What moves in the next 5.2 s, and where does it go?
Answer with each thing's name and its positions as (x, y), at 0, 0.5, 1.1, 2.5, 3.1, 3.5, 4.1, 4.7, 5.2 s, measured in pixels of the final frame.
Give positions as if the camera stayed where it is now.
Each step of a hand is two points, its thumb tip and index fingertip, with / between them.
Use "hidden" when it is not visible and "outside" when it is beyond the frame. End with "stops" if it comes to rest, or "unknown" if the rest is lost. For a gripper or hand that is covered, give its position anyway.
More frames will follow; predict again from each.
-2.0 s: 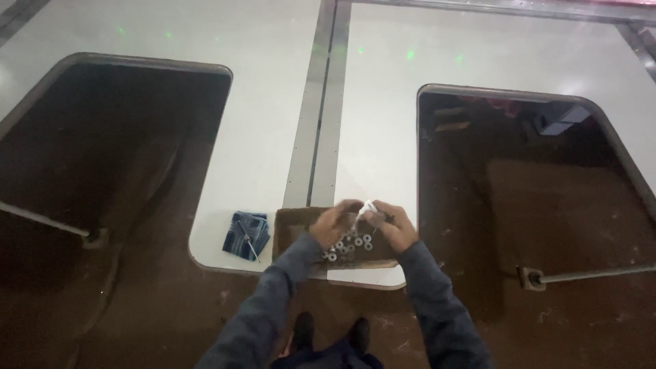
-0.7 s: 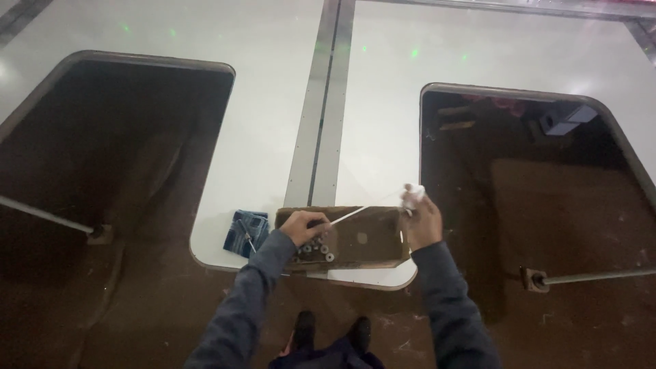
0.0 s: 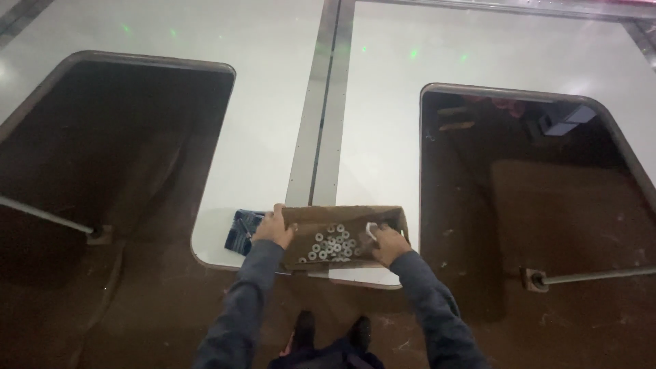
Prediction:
brown cardboard box: (343, 237) (353, 233) (372, 237) (351, 251) (350, 253) (361, 254) (350, 232) (354, 234) (355, 242)
bundle of white thread: (371, 230) (362, 227) (360, 203) (369, 234) (404, 238) (414, 244) (377, 209) (402, 186) (407, 197)
left hand: (293, 226)/(284, 210) (289, 227)/(293, 219) (308, 229)/(309, 221) (385, 229)/(392, 226) (311, 253)/(316, 245) (322, 235)/(324, 222) (292, 226)/(295, 219) (289, 231)/(294, 221) (366, 207)/(381, 199)
right hand: (372, 249)/(371, 233) (358, 236)/(357, 231) (352, 209)/(353, 211) (361, 252)/(371, 229) (404, 258)/(406, 240) (423, 258)/(417, 244) (379, 227)/(372, 201) (397, 199)/(383, 192) (405, 206)/(392, 196)

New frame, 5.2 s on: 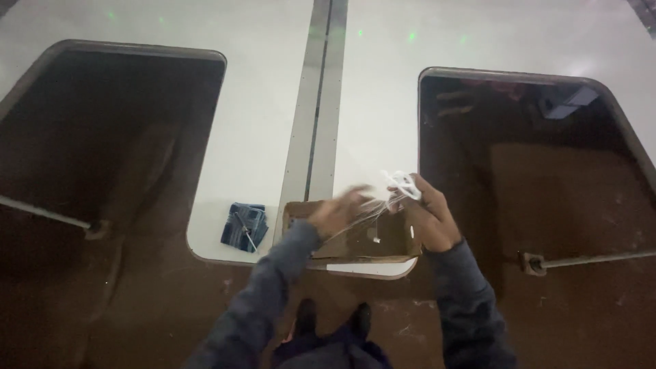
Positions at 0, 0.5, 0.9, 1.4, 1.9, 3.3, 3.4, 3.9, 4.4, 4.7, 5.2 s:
bundle of white thread: (402, 187) (426, 198) (454, 197) (397, 209) (396, 218) stops
left hand: (361, 196)/(377, 187) (394, 216)/(401, 214) (389, 218)/(396, 213) (383, 201)/(380, 199) (290, 256)/(297, 249) (300, 236)/(309, 224) (295, 240)/(302, 229) (295, 236)/(306, 226) (329, 237)/(337, 224) (336, 236)/(345, 224) (336, 241)/(339, 225)
right hand: (400, 196)/(386, 186) (425, 190)/(422, 188) (461, 189)/(454, 190) (387, 217)/(381, 210) (406, 236)/(399, 218) (406, 230)/(402, 216) (407, 229)/(403, 216) (404, 228)/(403, 215) (408, 230)/(403, 216) (404, 232)/(401, 218) (402, 225)/(403, 216)

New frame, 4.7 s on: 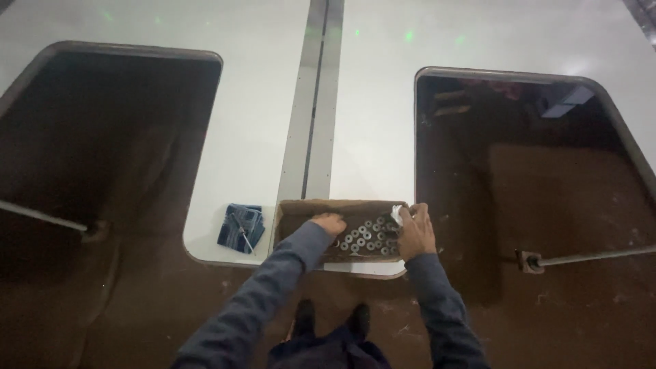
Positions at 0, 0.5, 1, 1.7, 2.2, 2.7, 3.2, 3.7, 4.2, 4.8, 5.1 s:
brown cardboard box: (342, 231) (342, 231) (343, 231) (343, 231) (343, 231) (343, 231) (343, 231) (343, 231) (343, 231) (380, 202) (393, 196)
bundle of white thread: (398, 214) (397, 214) (385, 203) (390, 201) (363, 228) (388, 216) (357, 221) (359, 219) (377, 215) (386, 221) (398, 219)
small metal bobbin: hidden hidden (341, 231) (345, 228) (346, 226) (348, 224) (343, 214) (344, 218) (322, 203) (339, 217) (322, 235)
left hand: (335, 235)/(344, 224) (335, 240)/(338, 224) (339, 238)/(345, 220) (347, 230)/(350, 221) (351, 234)/(357, 218) (350, 226)/(352, 215) (348, 214)/(345, 209) (347, 216)/(346, 215) (335, 203)/(332, 202) (333, 216)/(339, 210) (324, 234)/(325, 230)
right hand: (403, 231)/(400, 217) (401, 223)/(402, 215) (381, 206)/(383, 193) (389, 205)/(391, 193) (363, 237)/(359, 227) (362, 214)/(356, 215) (356, 236)/(358, 218) (360, 226)/(356, 222) (374, 224)/(373, 211) (387, 233)/(390, 228) (399, 229)/(400, 224)

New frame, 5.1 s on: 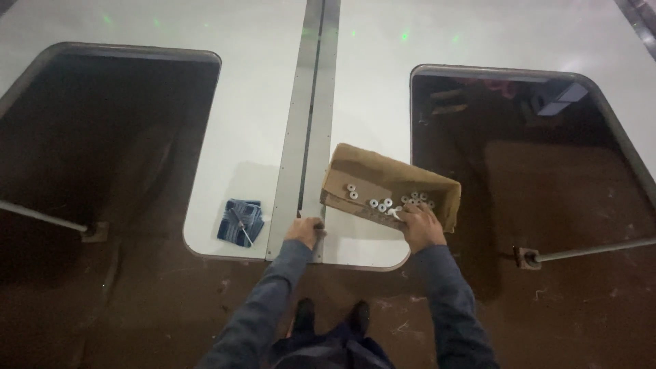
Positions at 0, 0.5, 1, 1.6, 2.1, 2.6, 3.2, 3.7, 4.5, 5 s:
brown cardboard box: (390, 191) (377, 201) (376, 201) (374, 198) (372, 186) stops
bundle of white thread: (395, 213) (382, 221) (380, 221) (380, 218) (380, 203) (380, 170) (409, 165) (470, 102) (388, 177) (384, 189)
left hand: (322, 230)/(323, 226) (311, 231)/(316, 226) (312, 231)/(317, 227) (300, 203)/(295, 202) (337, 190)/(336, 184) (392, 195)/(388, 170) (385, 162)/(388, 164) (378, 164)/(377, 167) (389, 163)/(389, 159) (387, 171)/(385, 176)
right hand: (396, 223)/(397, 219) (385, 229)/(386, 228) (381, 230)/(383, 227) (383, 226)/(384, 224) (382, 212)/(384, 209) (381, 168)/(378, 171) (406, 152)/(412, 174) (469, 105)/(464, 90) (389, 179)/(389, 179) (395, 191)/(388, 183)

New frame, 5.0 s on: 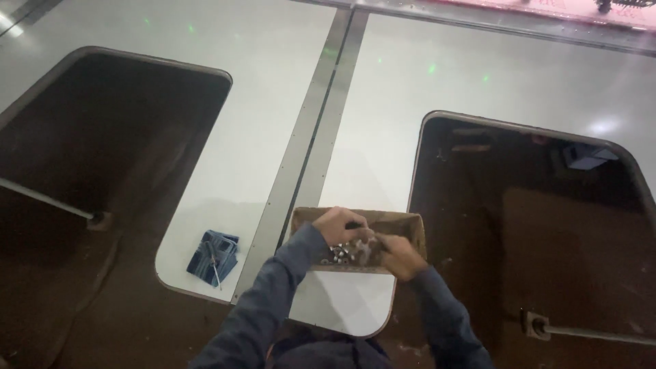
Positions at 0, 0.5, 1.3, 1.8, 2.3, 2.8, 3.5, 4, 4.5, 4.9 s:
bundle of white thread: (366, 248) (373, 248) (373, 248) (442, 196) (389, 211) (381, 216) (373, 248) (369, 243) (378, 214) (393, 207)
left hand: (371, 232)/(369, 236) (369, 233)/(374, 229) (374, 219)/(376, 218) (360, 224)/(364, 219) (368, 233)/(372, 231) (366, 235)/(370, 231) (364, 225)/(368, 226) (366, 233)/(370, 233) stops
right hand: (380, 251)/(374, 240) (379, 231)/(372, 239) (370, 233)/(369, 244) (448, 194)/(440, 184) (388, 212)/(380, 214) (384, 222)/(379, 216) (378, 216)/(377, 240) (371, 225)/(370, 245) (381, 226)/(381, 232) (414, 188)/(388, 196)

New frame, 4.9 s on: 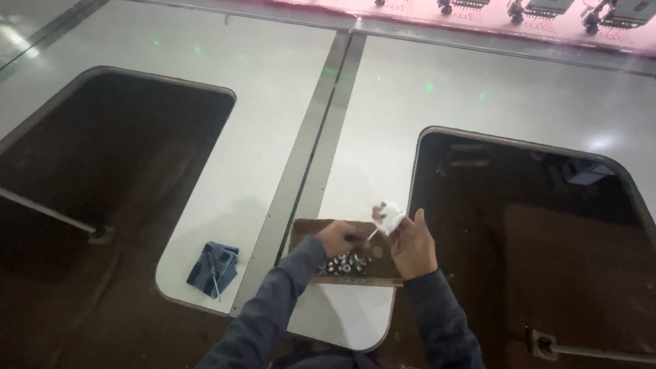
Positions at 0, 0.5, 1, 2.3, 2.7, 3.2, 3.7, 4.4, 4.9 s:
bundle of white thread: (390, 217) (380, 237) (378, 255) (383, 236) (370, 259) (375, 226) (383, 219) (377, 223) (385, 218)
right hand: (408, 198)/(384, 206) (387, 223)/(388, 232) (380, 222)/(377, 255) (396, 215)/(392, 226) (373, 231)/(372, 258) (371, 231)/(372, 239) (389, 217)/(375, 214) (382, 222)/(371, 224) (397, 197)/(381, 201)

